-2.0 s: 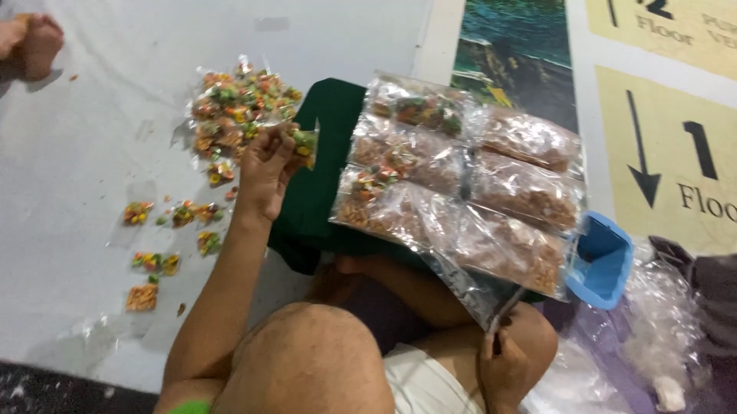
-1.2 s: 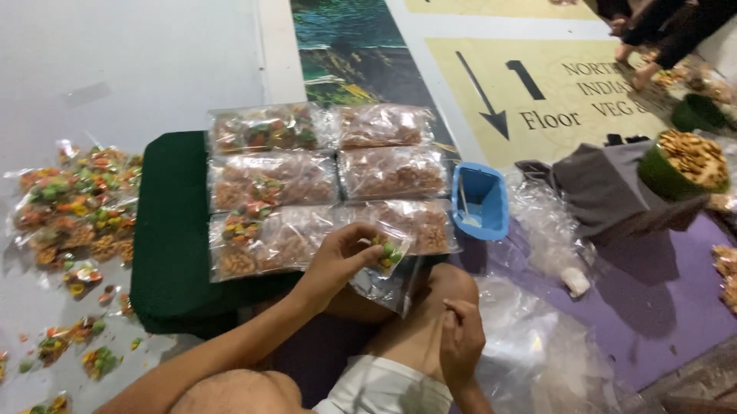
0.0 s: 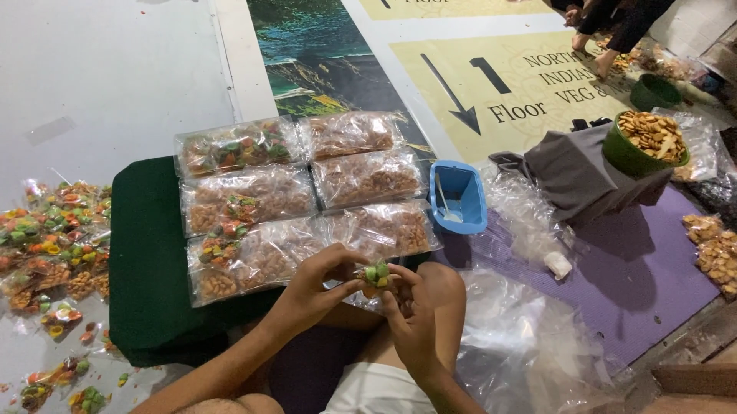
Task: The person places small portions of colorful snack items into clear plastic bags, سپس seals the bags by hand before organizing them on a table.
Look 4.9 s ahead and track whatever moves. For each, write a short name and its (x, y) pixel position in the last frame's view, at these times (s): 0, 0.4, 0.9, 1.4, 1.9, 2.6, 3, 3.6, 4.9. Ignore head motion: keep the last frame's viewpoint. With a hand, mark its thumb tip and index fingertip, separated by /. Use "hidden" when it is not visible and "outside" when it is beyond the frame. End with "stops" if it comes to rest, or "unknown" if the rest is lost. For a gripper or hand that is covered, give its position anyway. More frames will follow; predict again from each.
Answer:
small green and yellow snack packet: (375, 276) (372, 276) (376, 277) (373, 275) (385, 275) (375, 280) (370, 293) (373, 287) (415, 263)
left hand: (365, 283)/(371, 263) (366, 287)/(368, 259) (368, 285)/(369, 269) (366, 286)/(369, 270) (373, 300)/(390, 266) (379, 295)/(376, 277) (382, 306)/(381, 274) (378, 276)/(374, 273) (374, 267)/(370, 255)
right hand: (384, 292)/(389, 267) (377, 288)/(380, 271) (380, 290)/(384, 261) (381, 292)/(382, 267) (393, 275)/(391, 271) (382, 294)/(381, 279) (374, 306)/(375, 289) (384, 295)/(387, 273) (429, 266)/(428, 261)

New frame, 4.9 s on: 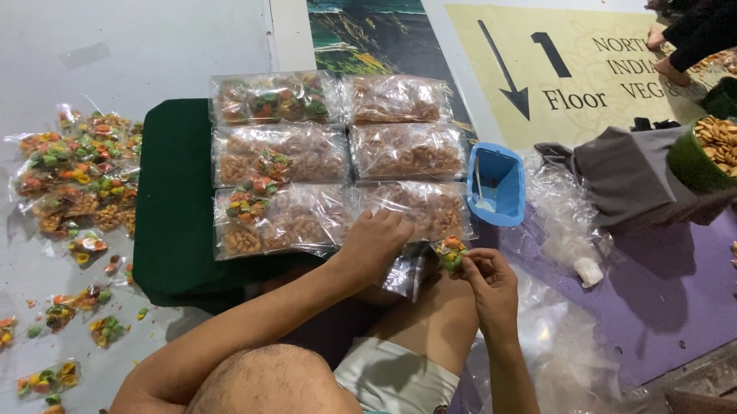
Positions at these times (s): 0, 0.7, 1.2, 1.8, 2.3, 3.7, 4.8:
small green and yellow snack packet: (450, 253) (445, 241) (355, 194) (296, 159) (293, 154) stops
left hand: (404, 249)/(401, 236) (404, 235)/(407, 227) (406, 227)/(406, 219) (404, 229)/(405, 224) (404, 230)/(402, 224) (331, 196)/(314, 173) (34, 282)/(36, 274)
right hand: (465, 259)/(465, 253) (461, 244)/(457, 237) (371, 223)/(373, 181) (316, 164)/(301, 149) (313, 167)/(301, 143) (447, 313)/(443, 302) unknown

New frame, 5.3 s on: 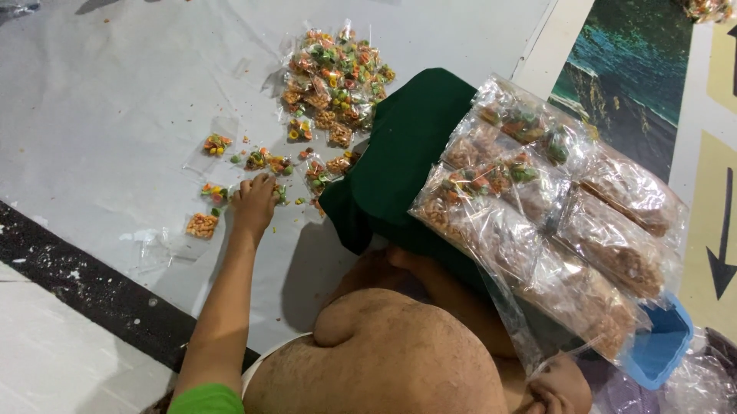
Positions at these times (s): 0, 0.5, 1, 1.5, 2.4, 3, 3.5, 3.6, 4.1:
small green, yellow and orange snack packet: (274, 193) (275, 197) (323, 165) (664, 283) (615, 372) (591, 374) (564, 377) (564, 378) (576, 374)
left hand: (277, 198)/(274, 180) (280, 206)/(275, 193) (336, 178)/(323, 160) (640, 309)/(664, 276) (640, 395)/(625, 364) (626, 405)/(647, 377) (602, 378)/(597, 377) (602, 379)/(600, 376) (538, 329)/(546, 319)

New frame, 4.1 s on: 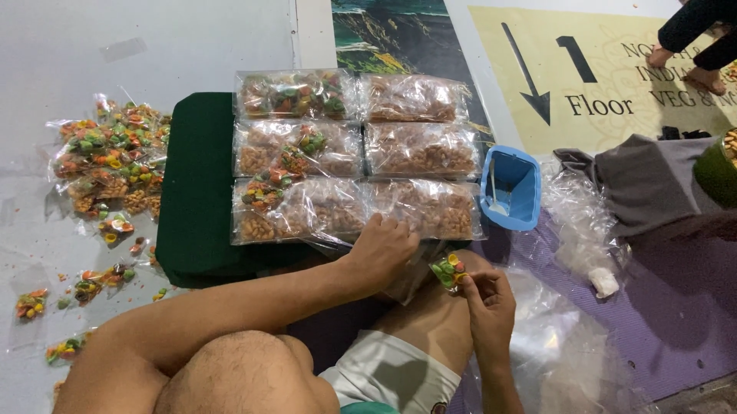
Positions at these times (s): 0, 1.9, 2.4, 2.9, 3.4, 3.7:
small green, yellow and orange snack packet: (448, 270) (363, 202) (299, 194) hidden hidden hidden
left hand: (406, 257)/(405, 244) (405, 226)/(411, 219) (386, 217)/(386, 212) (367, 193)/(366, 179) (330, 198)/(342, 157) (339, 201)/(342, 160)
right hand: (465, 277)/(468, 278) (427, 212)/(424, 210) (362, 183)/(367, 184) (316, 212)/(312, 204) (306, 212)/(307, 212) (354, 233)/(338, 221)

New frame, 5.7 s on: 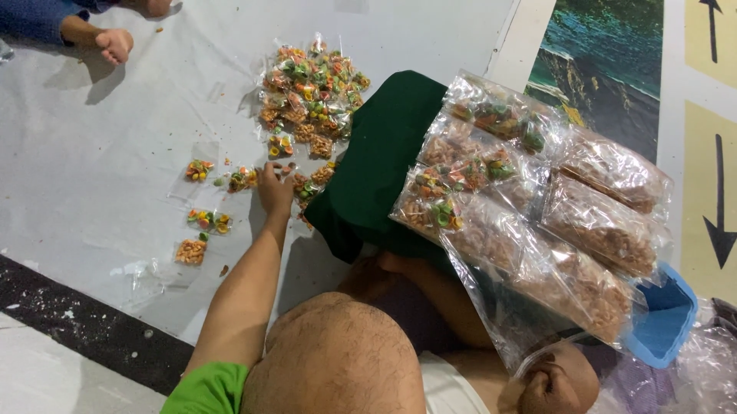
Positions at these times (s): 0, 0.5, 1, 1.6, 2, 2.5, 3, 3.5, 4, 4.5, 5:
small orange and green snack packet: (268, 175) (268, 173) (316, 145) (455, 257) (462, 271) (479, 268) (491, 276) (494, 269) (495, 272) (493, 262) (518, 310)
left hand: (292, 177)/(282, 168) (283, 168)/(281, 160) (302, 128)/(305, 122) (467, 233)/(477, 230) (465, 238)/(482, 235) (480, 251)/(488, 205) (486, 260)/(499, 248) (472, 277)/(502, 253) (484, 277)/(506, 265) (473, 270)/(485, 241) (513, 322)/(534, 309)

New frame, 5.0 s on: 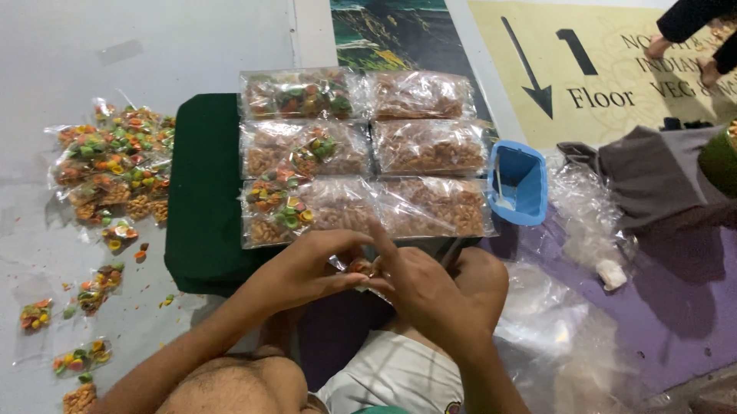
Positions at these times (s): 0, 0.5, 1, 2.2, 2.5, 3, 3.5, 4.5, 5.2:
small orange and green snack packet: (364, 268) (448, 252) (461, 268) (363, 215) (339, 202) (303, 186) (303, 185) (301, 167) (288, 160)
large clear plastic bag: (344, 221) (344, 221) (344, 220) (343, 218) (340, 216) (338, 218) (339, 216) (350, 209) (348, 206)
left hand: (367, 280)/(379, 258) (444, 252)/(438, 246) (418, 280)/(406, 254) (424, 247)/(416, 238) (425, 247)/(413, 238) (419, 253)/(409, 250) (422, 256)/(410, 242) (304, 241)/(319, 201) (336, 229)/(324, 184)
right hand: (360, 291)/(373, 222) (450, 257)/(464, 242) (470, 276)/(475, 277) (407, 246)/(409, 234) (354, 212)/(348, 199) (309, 193)/(311, 185) (312, 190)/(312, 183) (313, 188)/(321, 168) (444, 242)/(432, 229)

